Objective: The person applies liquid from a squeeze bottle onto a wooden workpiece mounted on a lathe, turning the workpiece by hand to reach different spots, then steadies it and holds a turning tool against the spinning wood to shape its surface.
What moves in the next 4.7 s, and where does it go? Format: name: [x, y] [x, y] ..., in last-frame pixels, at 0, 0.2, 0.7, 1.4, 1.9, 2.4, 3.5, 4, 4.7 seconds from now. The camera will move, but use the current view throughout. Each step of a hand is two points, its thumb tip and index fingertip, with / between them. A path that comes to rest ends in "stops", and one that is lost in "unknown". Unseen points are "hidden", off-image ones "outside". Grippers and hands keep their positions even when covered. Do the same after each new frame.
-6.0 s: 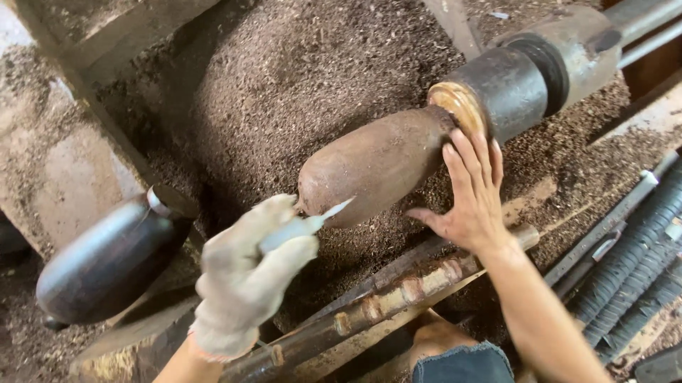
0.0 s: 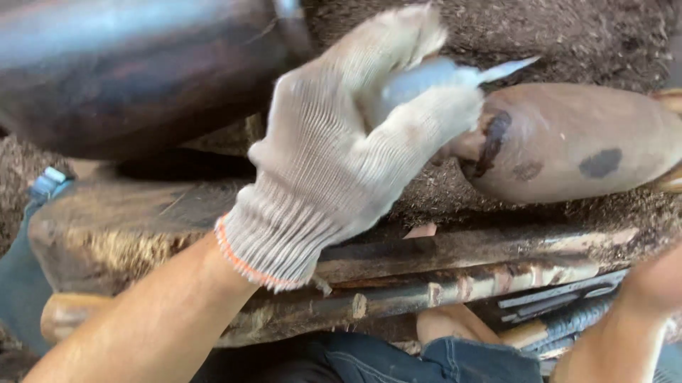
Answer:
small plastic squeeze bottle: [426, 85] [411, 52] [327, 13] hidden hidden [410, 26] [532, 113] [427, 114] [430, 95]
unfinished wooden vase workpiece: [570, 143] [570, 143] [570, 143] [570, 143] [570, 143] [570, 143] [575, 172] [570, 135] [552, 138]
metal lathe chuck with wooden faceplate: [669, 138] [669, 138] [669, 138] [669, 138] [669, 138] [669, 138] outside outside outside
left hand: [450, 113]/[432, 40] [455, 69]/[433, 17] outside outside outside [474, 58]/outside [493, 95]/[508, 72] [467, 162]/[447, 81] [479, 133]/[446, 53]

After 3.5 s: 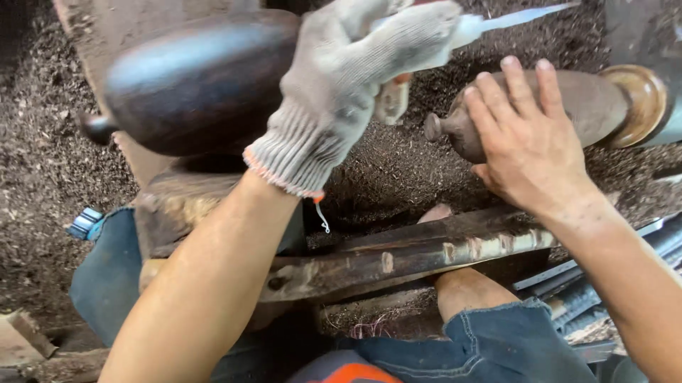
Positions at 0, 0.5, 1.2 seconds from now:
small plastic squeeze bottle: [453, 32] [406, 80] [404, 67]
unfinished wooden vase workpiece: [538, 115] [527, 93] [516, 101]
metal lathe chuck with wooden faceplate: [652, 104] [602, 39] [593, 24]
left hand: [425, 20]/[437, 22] [438, 93]/[414, 60] [441, 76]/[407, 43]
right hand: [481, 159]/[469, 88] [540, 142]/[599, 43] [536, 115]/[571, 53]

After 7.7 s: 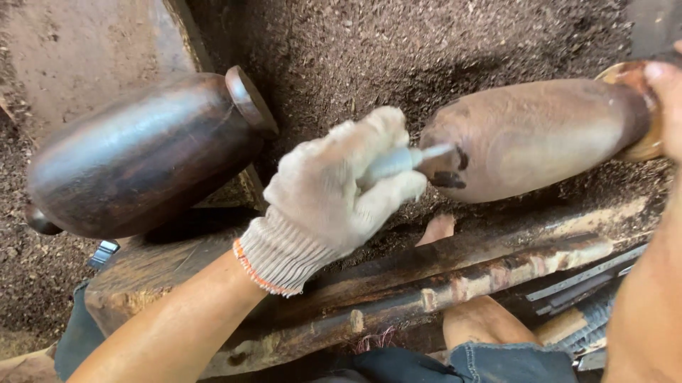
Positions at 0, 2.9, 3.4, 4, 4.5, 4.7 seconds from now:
small plastic squeeze bottle: [390, 164] [342, 143] [375, 187] [341, 145] [304, 155] [308, 158]
unfinished wooden vase workpiece: [531, 138] [542, 123] [526, 132] stops
metal lathe chuck with wooden faceplate: [645, 106] [643, 66] outside stops
left hand: [419, 175]/[392, 153] [373, 162]/[353, 103] [397, 209]/[388, 146] [378, 161]/[335, 95] [347, 180]/[301, 90] [339, 172]/[305, 82]
right hand: [664, 85]/[672, 65] [624, 236]/[606, 231] [430, 218]/[415, 191] [509, 253]/[507, 237] [416, 153]/[421, 145] [424, 134]/[428, 137]

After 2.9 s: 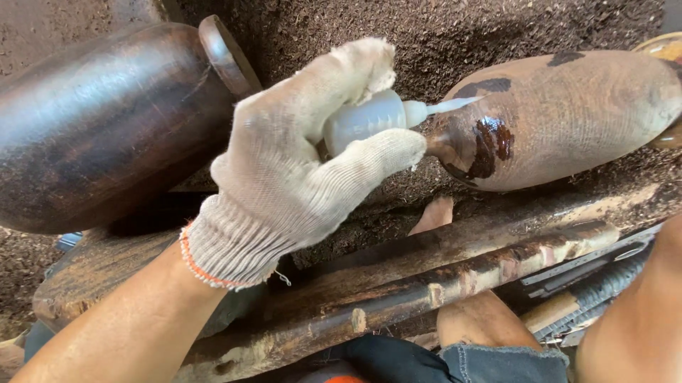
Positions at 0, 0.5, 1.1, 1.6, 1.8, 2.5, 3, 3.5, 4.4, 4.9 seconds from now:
small plastic squeeze bottle: [368, 121] [394, 175] [368, 123] [331, 133] [332, 136] [361, 126] [379, 114] [398, 164] [387, 134] [478, 195]
unfinished wooden vase workpiece: [559, 119] [550, 127] [550, 127] [550, 127] [550, 127] [550, 127] [550, 127] [550, 127] [550, 127] [496, 98]
metal lathe chuck with wooden faceplate: [666, 69] outside outside outside outside outside outside outside outside [665, 89]
left hand: [406, 147]/[385, 72] [418, 203]/[415, 130] [413, 148]/[369, 60] [384, 170]/[337, 46] [371, 157]/[340, 36] [396, 150]/[379, 38] [414, 148]/[404, 55] [432, 190]/[425, 117] [416, 165]/[403, 76] [498, 215]/[472, 134]
right hand: [615, 240]/[597, 233] [423, 205]/[410, 176] [503, 249]/[502, 232] [432, 139]/[438, 130] [443, 119]/[446, 122] [467, 71]/[478, 62] [427, 197]/[461, 115] [563, 204]/[623, 174] outside outside

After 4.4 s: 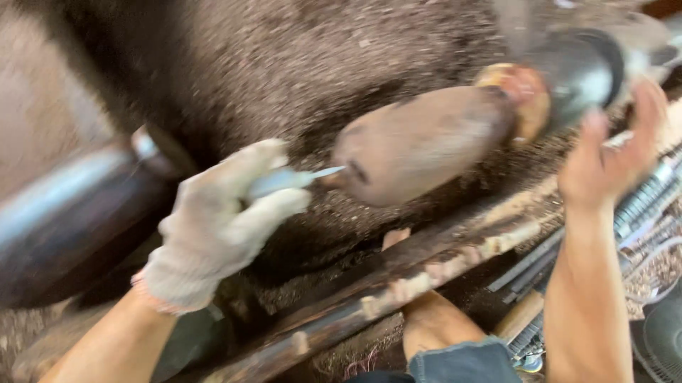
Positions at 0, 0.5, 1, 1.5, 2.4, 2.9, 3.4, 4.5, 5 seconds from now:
small plastic squeeze bottle: [275, 183] [360, 206] [479, 185] [497, 183] [500, 172] [499, 167] [514, 172] [533, 144] [520, 124]
unfinished wooden vase workpiece: [421, 144] [391, 131] [424, 109] [393, 114] [415, 118] [413, 117] [416, 120] [426, 114] [436, 113]
metal lathe chuck with wooden faceplate: [554, 85] [525, 87] [554, 64] [507, 75] [522, 82] [519, 82] [523, 82] [537, 79] [538, 77]
left hand: [301, 198]/[277, 143] [383, 217]/[342, 166] [488, 182]/[472, 145] [497, 177]/[497, 137] [503, 168]/[498, 133] [507, 166]/[497, 131] [520, 170]/[513, 134] [544, 142]/[538, 109] [530, 122]/[525, 121]
right hand: [594, 109]/[626, 79] [514, 34]/[507, 41] [594, 44]/[581, 31] [556, 19]/[541, 34] [579, 30]/[557, 37] [581, 33]/[556, 38] [577, 20]/[561, 31] [587, 29]/[575, 40] [584, 52]/[587, 41]

